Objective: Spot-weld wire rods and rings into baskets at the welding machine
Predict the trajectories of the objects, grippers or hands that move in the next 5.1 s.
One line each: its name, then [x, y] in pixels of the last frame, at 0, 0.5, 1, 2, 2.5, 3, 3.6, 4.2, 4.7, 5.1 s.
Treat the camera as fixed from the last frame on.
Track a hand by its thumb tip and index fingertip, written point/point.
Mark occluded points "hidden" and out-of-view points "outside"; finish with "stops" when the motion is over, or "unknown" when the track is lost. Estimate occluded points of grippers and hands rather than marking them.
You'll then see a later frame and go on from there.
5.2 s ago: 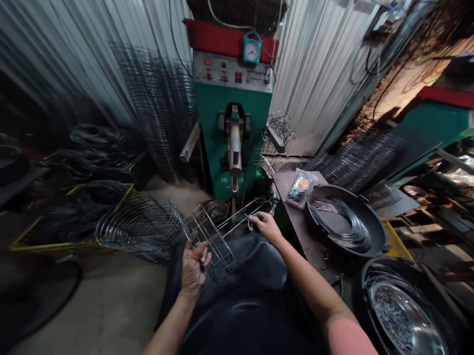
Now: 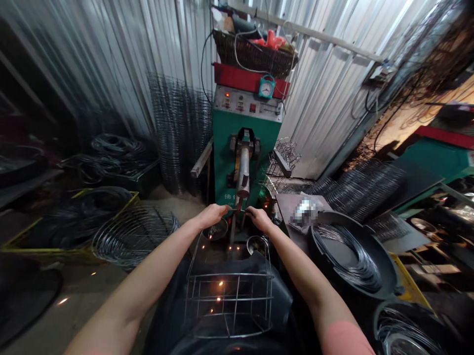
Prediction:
wire basket with arched handle: [230, 290] [229, 293] [228, 294] [228, 287] [224, 289] [209, 297] [212, 265] [212, 252] [212, 248] [213, 242]
left hand: [226, 213]/[231, 211] [227, 211]/[232, 211] [227, 212]/[231, 210] [199, 236]/[198, 231] [196, 305]/[204, 292] [195, 294]/[188, 290] [208, 275]/[197, 262] [209, 263]/[200, 254] [208, 253]/[200, 248] [214, 238]/[204, 237]
right hand: [246, 213]/[245, 215] [246, 213]/[246, 217] [245, 213]/[249, 218] [291, 246]/[289, 237] unknown

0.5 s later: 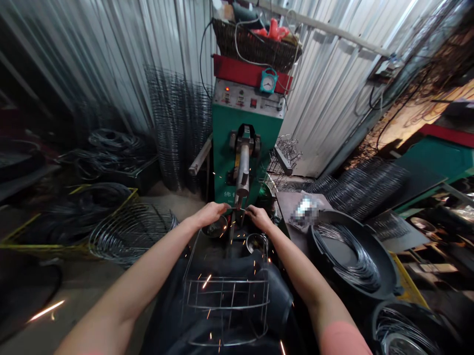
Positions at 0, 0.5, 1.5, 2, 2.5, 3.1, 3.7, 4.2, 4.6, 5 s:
wire basket with arched handle: [228, 294] [227, 294] [226, 287] [223, 290] [207, 301] [211, 267] [211, 254] [210, 248] [211, 242] [213, 239]
left hand: [227, 211]/[231, 210] [227, 211]/[231, 209] [198, 236]/[197, 231] [194, 305]/[203, 292] [193, 297]/[186, 292] [206, 277]/[195, 263] [207, 265]/[198, 254] [207, 253]/[198, 248] [213, 239]/[202, 237] [214, 239]/[203, 238]
right hand: [245, 212]/[246, 216] [245, 212]/[249, 217] [291, 247]/[289, 238] unknown

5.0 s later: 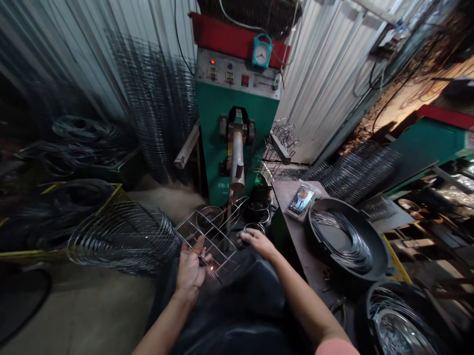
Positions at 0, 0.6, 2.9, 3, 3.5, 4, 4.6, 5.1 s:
wire basket with arched handle: [207, 240] [204, 240] [237, 269] [232, 268] [208, 272] [206, 280] [218, 291] [217, 276]
left hand: [208, 238]/[196, 237] [206, 236]/[192, 235] [219, 275]/[208, 268] [217, 275]/[207, 269] [197, 277]/[191, 275] [196, 287]/[192, 284] [227, 262]/[216, 239] [236, 233]/[232, 222]
right hand: [239, 233]/[238, 238] [232, 242]/[233, 247] [373, 303]/[372, 303] [330, 280]/[329, 282] [276, 274]/[277, 279] [248, 235]/[248, 244] [242, 235]/[243, 243] [243, 221]/[242, 229]

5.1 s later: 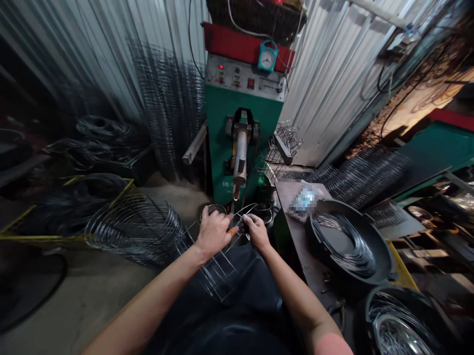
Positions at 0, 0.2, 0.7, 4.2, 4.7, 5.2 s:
wire basket with arched handle: [216, 264] [212, 255] [213, 244] hidden hidden hidden
left hand: [237, 226]/[233, 216] [236, 220]/[234, 211] [236, 212]/[232, 207] outside outside [149, 239]/[145, 232]
right hand: [243, 215]/[243, 223] [242, 210]/[242, 218] [241, 203]/[240, 211] unknown

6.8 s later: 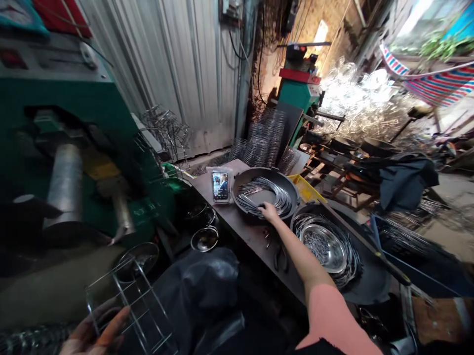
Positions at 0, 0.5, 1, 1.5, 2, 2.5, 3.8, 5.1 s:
curved wire basket frame: hidden hidden [131, 308] [68, 316] [79, 295] [88, 284] [84, 277] [91, 269]
U-shaped wire rod: hidden hidden hidden [164, 235] [148, 246] [150, 240] [166, 227] [142, 224]
right hand: [259, 208]/[258, 207] [261, 203]/[261, 203] [270, 162]/[272, 161] [176, 216]/[179, 217] [155, 225]/[155, 226] [158, 218]/[158, 220] [186, 219]/[184, 220] [146, 223]/[142, 225]

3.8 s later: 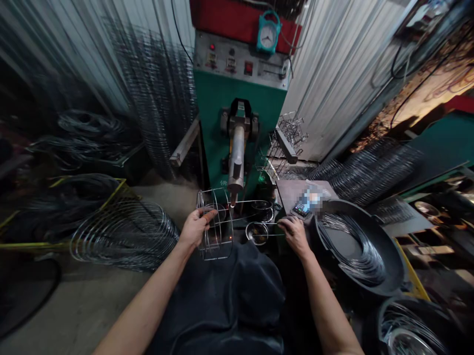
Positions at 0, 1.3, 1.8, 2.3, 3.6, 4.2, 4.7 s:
curved wire basket frame: [216, 224] [220, 222] [220, 218] [220, 262] [208, 283] [204, 261] [218, 240]
U-shaped wire rod: [261, 219] [251, 207] [248, 204] [259, 234] [265, 297] [240, 250] [244, 224]
left hand: [219, 212]/[215, 212] [222, 207]/[218, 207] [222, 203]/[218, 203] [192, 241]/[205, 231] [198, 309]/[191, 292] [202, 264]/[193, 257] [218, 228]/[210, 230]
right hand: [279, 224]/[275, 223] [254, 208]/[250, 207] [253, 205]/[250, 202] [236, 275]/[227, 275] [270, 239]/[270, 242] [245, 247]/[242, 238] [246, 217]/[249, 221]

